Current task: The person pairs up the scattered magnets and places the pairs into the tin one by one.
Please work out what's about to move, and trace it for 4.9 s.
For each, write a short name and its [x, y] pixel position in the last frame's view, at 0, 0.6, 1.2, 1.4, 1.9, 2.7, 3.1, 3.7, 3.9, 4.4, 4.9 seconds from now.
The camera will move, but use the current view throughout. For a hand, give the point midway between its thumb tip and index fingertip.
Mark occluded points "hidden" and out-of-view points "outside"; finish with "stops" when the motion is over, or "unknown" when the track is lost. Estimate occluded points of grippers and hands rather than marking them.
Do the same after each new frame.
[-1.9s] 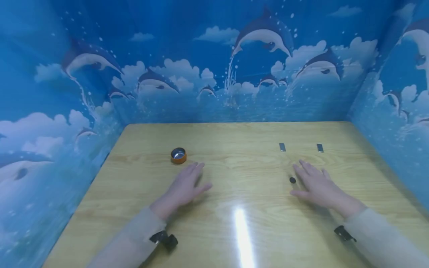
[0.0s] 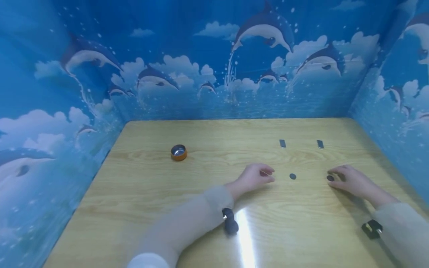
left hand: [274, 176] [287, 176] [291, 175] [294, 176] stops

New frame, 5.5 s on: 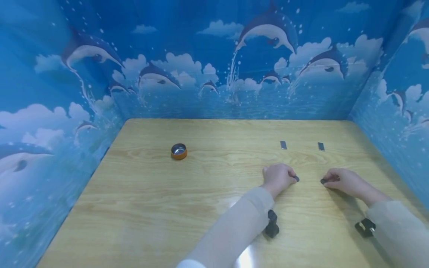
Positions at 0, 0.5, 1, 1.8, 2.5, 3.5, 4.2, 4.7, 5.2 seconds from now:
round black magnet: [296, 179] [296, 179] [297, 179] [298, 180] [300, 180] [299, 178] [302, 180] [306, 180] [307, 180]
round black magnet: [323, 181] [319, 181] [316, 181] [309, 179] [303, 180] [301, 178] [303, 179] [307, 179] [307, 179]
left hand: [297, 180] [297, 180] [298, 179] [298, 180] [299, 180] [299, 178] [284, 168] [251, 167] [217, 164]
right hand: [324, 184] [320, 184] [317, 183] [310, 182] [304, 183] [299, 181] [303, 182] [308, 183] [308, 183]

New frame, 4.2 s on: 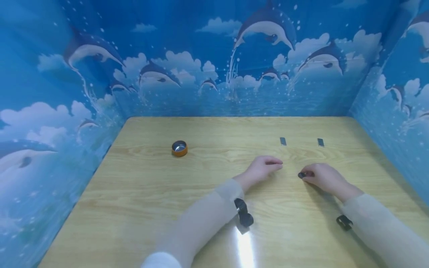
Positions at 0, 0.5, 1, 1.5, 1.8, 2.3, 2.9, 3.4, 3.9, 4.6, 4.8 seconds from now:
round black magnet: [301, 176] [305, 175] [306, 175] [306, 175] [306, 175] [306, 175] [307, 175] [306, 172] [299, 168] [283, 162] [279, 161]
round black magnet: [302, 175] [306, 174] [306, 175] [306, 175] [306, 174] [306, 174] [307, 174] [306, 171] [299, 167] [283, 161] [279, 160]
left hand: [283, 164] [250, 163] [217, 161] [189, 158] [173, 156] [172, 145] [176, 146] [178, 147] unknown
right hand: [302, 177] [307, 179] [308, 178] [307, 178] [307, 179] [308, 179] [308, 178] [306, 176] [299, 171] [284, 165] [279, 163]

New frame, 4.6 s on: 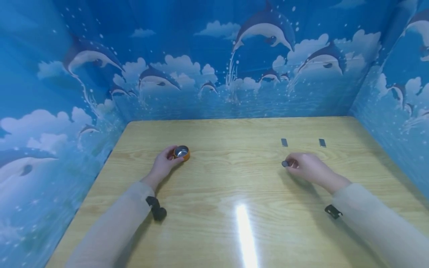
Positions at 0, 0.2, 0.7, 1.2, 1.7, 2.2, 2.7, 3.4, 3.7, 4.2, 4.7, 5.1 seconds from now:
round black magnet: [285, 164] [280, 163] [272, 161] [264, 160] [258, 159] [254, 159] [250, 158] [242, 159] [239, 159] [232, 157] [225, 156] [220, 157]
round black magnet: [285, 163] [280, 162] [272, 160] [264, 160] [258, 158] [254, 158] [250, 157] [242, 158] [239, 158] [232, 156] [225, 156] [220, 156]
right hand: [286, 166] [281, 165] [274, 163] [265, 162] [259, 161] [255, 161] [250, 161] [243, 162] [239, 161] [233, 160] [224, 159] [220, 159]

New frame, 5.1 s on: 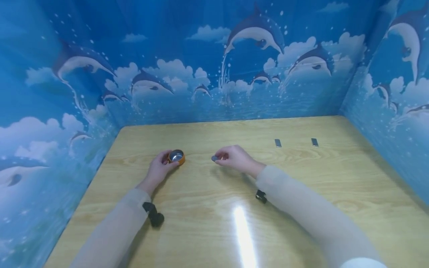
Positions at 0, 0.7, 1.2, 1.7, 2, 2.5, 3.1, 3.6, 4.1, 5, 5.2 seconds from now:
round black magnet: [214, 159] [203, 156] [196, 154] [189, 152] [183, 152] [179, 153] hidden hidden hidden hidden hidden
round black magnet: [214, 158] [203, 156] [196, 153] [189, 152] [183, 152] [179, 153] hidden hidden hidden hidden hidden
right hand: [214, 161] [203, 158] [196, 156] [189, 155] [183, 154] [179, 156] [183, 153] [199, 150] [209, 152] [233, 154] [238, 154]

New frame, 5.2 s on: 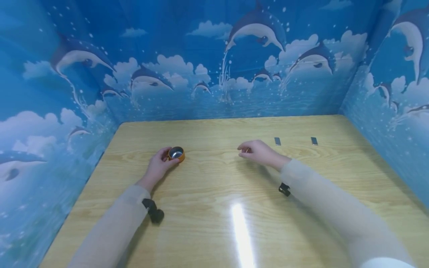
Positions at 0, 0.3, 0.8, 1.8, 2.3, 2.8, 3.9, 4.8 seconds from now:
left hand: [174, 153] [173, 151] [169, 148] [213, 140] [249, 148] [270, 159] [283, 153] [278, 152]
right hand: [238, 152] [244, 151] [260, 150] [305, 144] [312, 145] [314, 148] stops

